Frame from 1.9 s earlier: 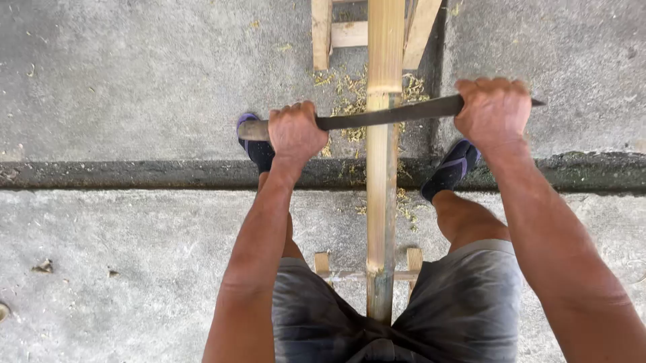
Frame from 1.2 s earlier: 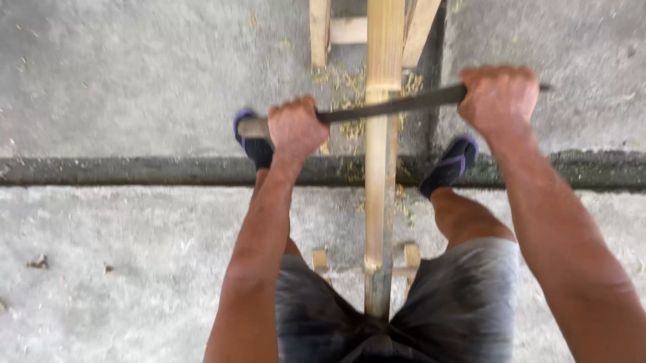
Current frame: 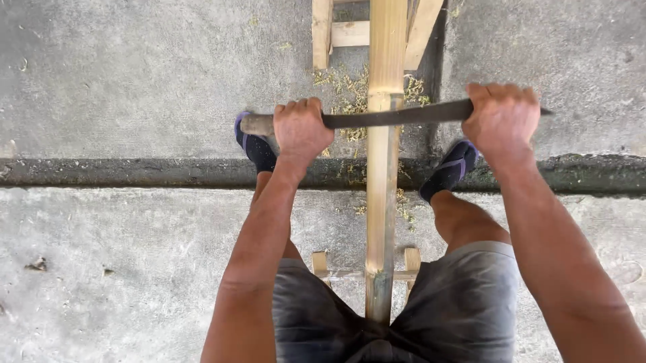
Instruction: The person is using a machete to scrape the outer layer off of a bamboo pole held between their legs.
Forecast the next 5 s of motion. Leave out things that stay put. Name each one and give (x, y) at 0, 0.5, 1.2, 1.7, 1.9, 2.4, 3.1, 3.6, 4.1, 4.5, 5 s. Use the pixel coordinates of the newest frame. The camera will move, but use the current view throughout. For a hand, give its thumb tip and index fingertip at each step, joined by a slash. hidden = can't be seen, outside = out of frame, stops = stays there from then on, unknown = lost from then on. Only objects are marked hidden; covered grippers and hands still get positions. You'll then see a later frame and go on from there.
machete with wooden handle: (394, 117) (396, 122) (397, 102) (398, 134) (398, 125) (401, 128) (404, 116) (405, 111) (407, 95) (408, 69) (399, 90)
left hand: (329, 116)/(315, 123) (325, 118)/(316, 121) (330, 121)/(318, 121) (326, 138)/(317, 139) (326, 129)/(316, 133) (331, 138)/(321, 139) (331, 124)/(320, 126) (335, 126)/(321, 123) (332, 107)/(320, 111) (326, 83)/(321, 87) (322, 94)/(316, 97)
right hand: (473, 102)/(482, 111) (473, 94)/(478, 98) (467, 76)/(485, 82) (471, 113)/(479, 122) (473, 101)/(483, 112) (471, 108)/(481, 114) (481, 99)/(487, 107) (478, 90)/(491, 101) (486, 69)/(497, 75) (489, 50)/(496, 52) (481, 68)/(488, 81)

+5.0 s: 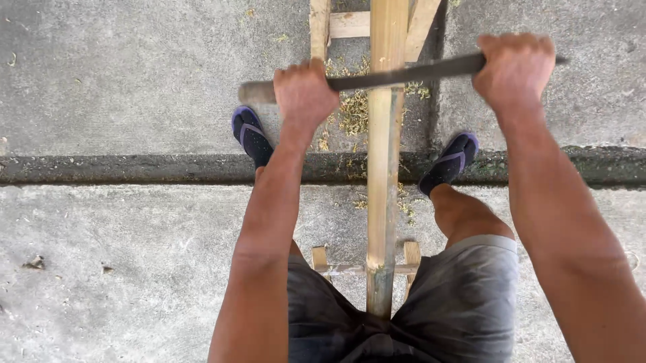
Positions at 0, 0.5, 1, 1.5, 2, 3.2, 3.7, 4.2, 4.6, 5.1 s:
machete with wooden handle: (402, 76) (398, 97) (388, 63) (390, 69) (380, 115) (382, 81) (385, 100) (373, 168) (374, 118) (369, 200)
left hand: (324, 80)/(317, 83) (328, 97)/(321, 99) (340, 86)/(323, 91) (354, 80)/(329, 96) (351, 123)/(325, 135) (346, 105)/(334, 114) (345, 115)/(327, 120) (344, 178)/(319, 183) (341, 130)/(319, 139) (342, 209)/(323, 208)
right hand: (485, 54)/(493, 68) (477, 92)/(482, 73) (466, 58)/(478, 57) (455, 72)/(461, 63) (444, 119)/(453, 116) (432, 73)/(448, 66) (440, 99)/(449, 92) (428, 172)/(439, 157) (431, 118)/(437, 109) (420, 204)/(427, 185)

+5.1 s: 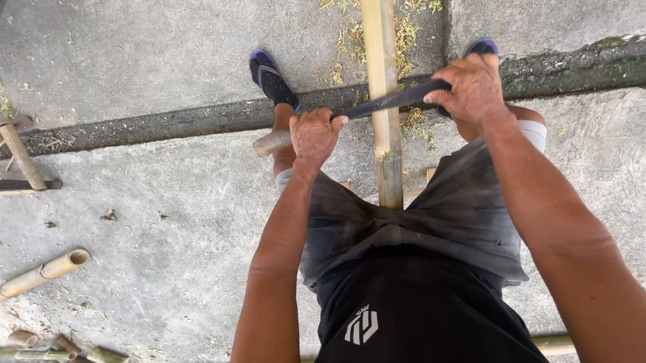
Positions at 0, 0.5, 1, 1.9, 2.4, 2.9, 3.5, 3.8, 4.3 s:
machete with wooden handle: (373, 106) (373, 125) (368, 144) (371, 143) (374, 106) (379, 144) (370, 109) (371, 108) (378, 144)
left hand: (347, 118)/(329, 122) (352, 136)/(332, 137) (353, 144)/(332, 145) (354, 146)/(335, 147) (357, 128)/(339, 135) (359, 151)/(341, 155) (354, 136)/(336, 144) (353, 133)/(335, 141) (355, 147)/(337, 151)
right hand: (427, 103)/(433, 82) (423, 125)/(439, 112) (422, 148)/(439, 133) (426, 146)/(442, 130) (548, 127)/(555, 121) (548, 125)/(551, 118) (546, 124)/(548, 114) stops

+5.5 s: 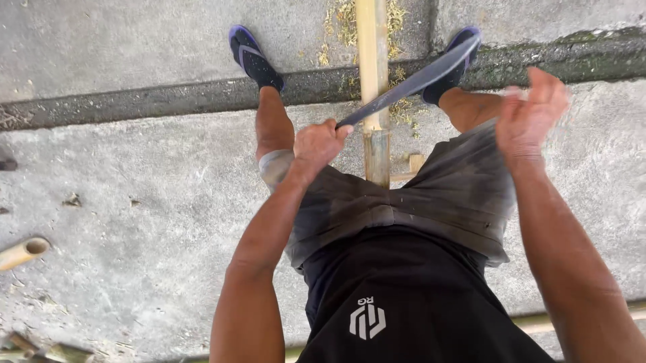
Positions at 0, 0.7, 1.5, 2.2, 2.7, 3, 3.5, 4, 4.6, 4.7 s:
machete with wooden handle: (376, 105) (380, 119) (378, 112) (375, 130) (377, 98) (369, 147) (307, 160) (293, 143) (304, 144) (308, 147)
long scraped bamboo pole: (373, 77) (373, 77) (373, 77) (373, 77) (373, 77) (373, 77) (373, 77) (396, 26) (394, 46) (398, 57)
left hand: (352, 128)/(333, 134) (356, 125)/(334, 127) (352, 126)/(332, 130) (351, 131)/(330, 134) (352, 117)/(331, 123) (351, 154)/(330, 157) (320, 195)/(313, 202) (306, 168)/(307, 177) (309, 163)/(314, 178) (309, 164)/(315, 179)
right hand: (516, 93)/(530, 74) (430, 113)/(450, 96) (421, 119)/(443, 106) (422, 126)/(447, 112) (423, 100)/(443, 90) (424, 148)/(439, 130) (377, 98)/(417, 66) outside outside (412, 27)/(419, 18)

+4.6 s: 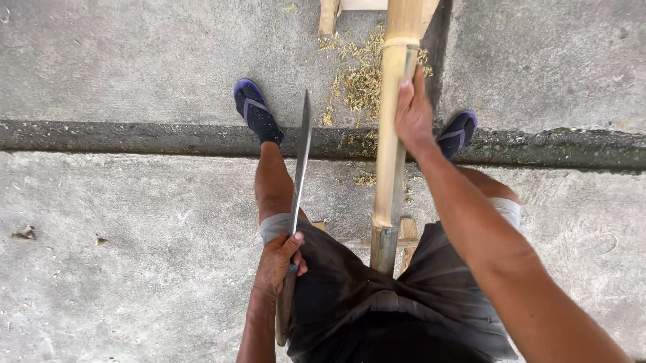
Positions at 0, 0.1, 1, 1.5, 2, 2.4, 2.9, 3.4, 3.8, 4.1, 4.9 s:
machete with wooden handle: (296, 210) (300, 213) (373, 102) (369, 17) outside (372, 98) (378, 76) (374, 17) (375, 24) (375, 30) (379, 14)
long scraped bamboo pole: (394, 131) (395, 136) (379, 101) stops
left hand: (300, 231)/(303, 245) (300, 232)/(304, 245) (338, 116)/(322, 124) (340, 25)/(315, 37) (341, 9)/(318, 23) (329, 123)/(315, 106) (301, 70)/(293, 77) (296, 17)/(291, 18) (301, 15)/(290, 19) (299, 18)/(289, 23) (308, 34)/(303, 34)
right hand: (406, 79)/(424, 62) (407, 108)/(413, 99) (442, 90)/(449, 65) (448, 7)/outside (452, 0)/outside (446, 100)/(463, 85) (469, 64)/(466, 58) (472, 8)/(472, 11) (467, 21)/(465, 11) (467, 26)/(462, 14) outside

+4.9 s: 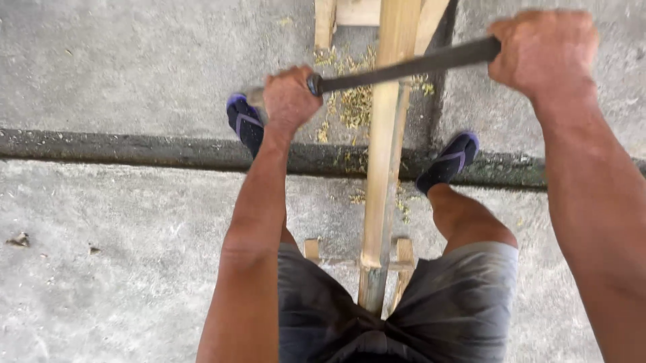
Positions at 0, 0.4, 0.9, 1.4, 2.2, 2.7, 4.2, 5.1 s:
machete with wooden handle: (392, 73) (391, 83) (395, 78) (374, 215) (394, 81) (397, 72) (302, 302) (334, 240)
long scraped bamboo pole: (384, 156) (384, 156) (384, 156) (384, 156) (384, 156) (384, 156) (406, 176) (399, 152)
left hand: (317, 86)/(312, 85) (330, 115)/(333, 104) (313, 98)/(313, 91) (295, 205)/(292, 207) (308, 89)/(306, 88) (315, 82)/(311, 86) (324, 345)/(320, 338) (353, 260)/(346, 259)
right hand: (503, 49)/(504, 39) (494, 62)/(508, 53) (496, 68)/(502, 54) (460, 210)/(456, 197) (504, 73)/(504, 71) (499, 61)/(504, 57) (381, 250)/(398, 224) (377, 247)/(384, 224)

